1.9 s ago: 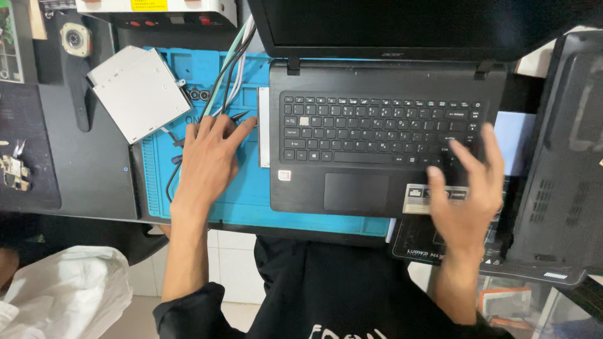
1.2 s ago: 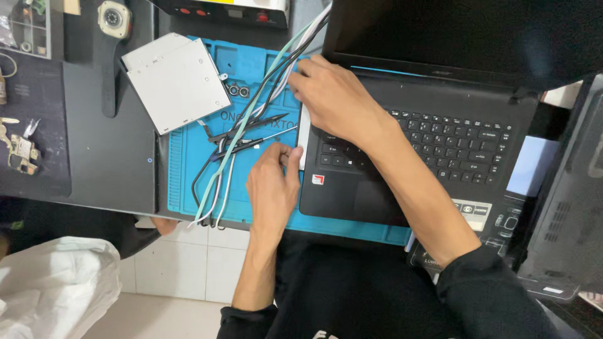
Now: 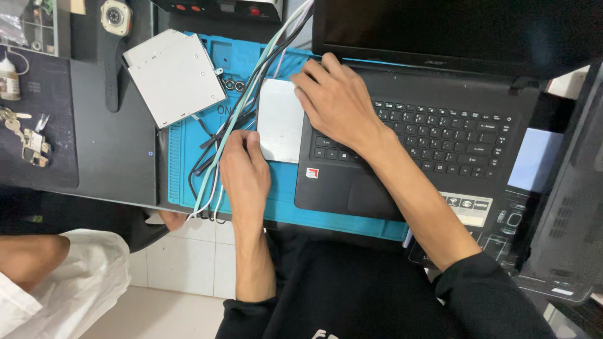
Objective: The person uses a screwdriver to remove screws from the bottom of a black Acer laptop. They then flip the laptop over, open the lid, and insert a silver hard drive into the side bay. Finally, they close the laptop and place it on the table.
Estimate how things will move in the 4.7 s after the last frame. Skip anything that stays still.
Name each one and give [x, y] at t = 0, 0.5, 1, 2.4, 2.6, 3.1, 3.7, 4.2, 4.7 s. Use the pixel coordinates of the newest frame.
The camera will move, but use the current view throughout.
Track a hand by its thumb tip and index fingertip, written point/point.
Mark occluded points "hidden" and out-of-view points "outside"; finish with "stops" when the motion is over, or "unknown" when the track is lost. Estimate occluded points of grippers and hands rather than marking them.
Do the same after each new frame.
silver optical drive with black bezel: [282, 121] [278, 123] [276, 123] [279, 132] [271, 135] [267, 155] [310, 170] [344, 167] [341, 182]
black-handled screwdriver: [213, 141] [239, 134] [239, 135] hidden hidden hidden hidden hidden [202, 117]
left hand: [252, 133]/[253, 137] [239, 140]/[232, 134] [235, 138]/[232, 139] [246, 126]/[236, 116] [237, 123]/[228, 114] [216, 130]/[228, 128] [263, 166]/[265, 155] [262, 160]/[266, 156] [195, 131]/[193, 119]
right hand: [298, 92]/[295, 82] [279, 170]/[262, 86] [283, 163]/[254, 82] [297, 172]/[256, 99] [282, 176]/[251, 98] [275, 193]/[251, 111] [322, 210]/[299, 128] [396, 158]/[332, 157] [351, 244]/[337, 139]

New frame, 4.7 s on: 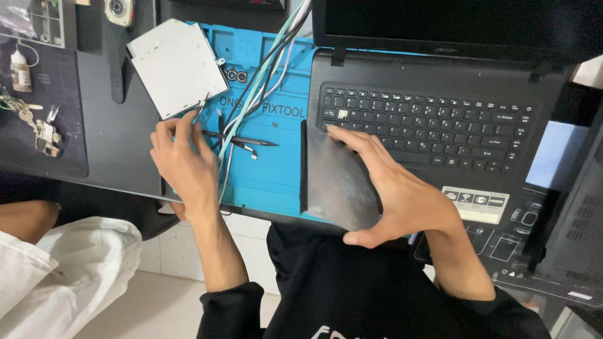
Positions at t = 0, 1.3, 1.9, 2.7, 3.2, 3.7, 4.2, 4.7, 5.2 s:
silver optical drive with black bezel: [341, 177] [293, 159] [320, 158] [268, 120] [262, 114] [271, 113] [282, 117] [288, 113] [303, 113]
black-handled screwdriver: [200, 109] [205, 142] stops
left hand: [196, 123]/[193, 112] [254, 128]/[275, 119] [285, 119]/[303, 120] [225, 99]/[238, 107] [218, 88]/[222, 81] [230, 84]/[232, 76] [245, 85]/[247, 77] [258, 89]/[250, 81] [292, 108]/[286, 90]
right hand: [349, 241]/[337, 132] [519, 133]/[576, 102] [521, 134]/[574, 103] [525, 152]/[559, 126] [523, 151]/[555, 129] [523, 153]/[554, 129] stops

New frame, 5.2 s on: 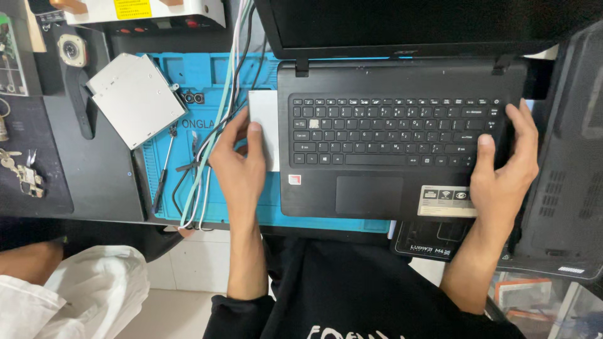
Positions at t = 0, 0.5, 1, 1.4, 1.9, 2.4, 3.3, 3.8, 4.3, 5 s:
silver optical drive with black bezel: [267, 126] [278, 113] hidden hidden hidden hidden hidden hidden hidden hidden
black Acer laptop: [394, 137] [394, 136] [395, 136] [394, 135] [394, 135] [394, 134] [394, 136] [389, 137] [420, 133] [415, 149]
left hand: [254, 123]/[247, 106] [283, 132]/[275, 112] [289, 138]/[280, 117] [289, 142]/[280, 127] [290, 151]/[281, 149] [288, 158]/[280, 159] [284, 179]/[281, 176] [287, 99]/[260, 61] outside [396, 216]/[396, 226]
right hand: [485, 136]/[508, 113] [487, 136]/[511, 112] [487, 137]/[513, 111] [485, 137]/[513, 111] [487, 136]/[517, 110] [485, 135]/[518, 109] [486, 136]/[517, 111] [485, 138]/[519, 111] [491, 138]/[525, 105] [562, 158]/[528, 127]

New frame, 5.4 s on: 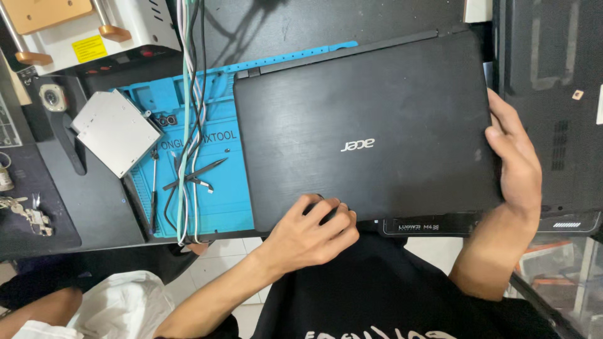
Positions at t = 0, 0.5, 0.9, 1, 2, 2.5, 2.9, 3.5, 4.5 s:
black Acer laptop: [366, 134] [359, 126] [357, 124] [356, 122] [401, 107] [401, 107] [401, 107] [401, 107] hidden
black laptop with orange tab and stickers: [556, 104] [556, 104] [556, 104] [556, 104] [556, 104] outside outside [414, 130] [347, 93]
left hand: [346, 218]/[346, 219] [339, 209]/[341, 204] [267, 166]/[241, 143] [268, 165]/[242, 141] [401, 75]/[411, 47] outside outside [296, 114]/[280, 104] [257, 135]/[230, 134]
right hand: [489, 129]/[483, 87] [454, 139]/[478, 88] [441, 137]/[479, 88] [439, 138]/[479, 87] [577, 205]/outside [581, 214]/outside [590, 218]/outside [490, 185]/[516, 146] [444, 111]/[482, 70]

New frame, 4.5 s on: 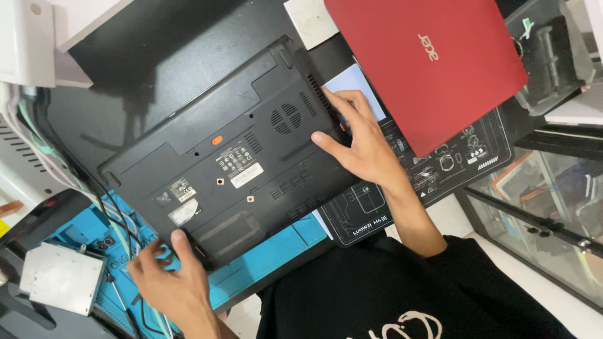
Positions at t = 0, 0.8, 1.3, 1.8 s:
black laptop with orange tab and stickers: [231, 160] [224, 176] stops
red Acer laptop: [426, 52] [431, 56] [419, 81] [214, 195]
left hand: [176, 235]/[154, 246] [368, 4]/outside [358, 5]/outside [155, 245]/[161, 246]
right hand: [316, 135]/[325, 87] [469, 132]/[484, 106] [495, 130]/[490, 107] [299, 145]/[291, 96]

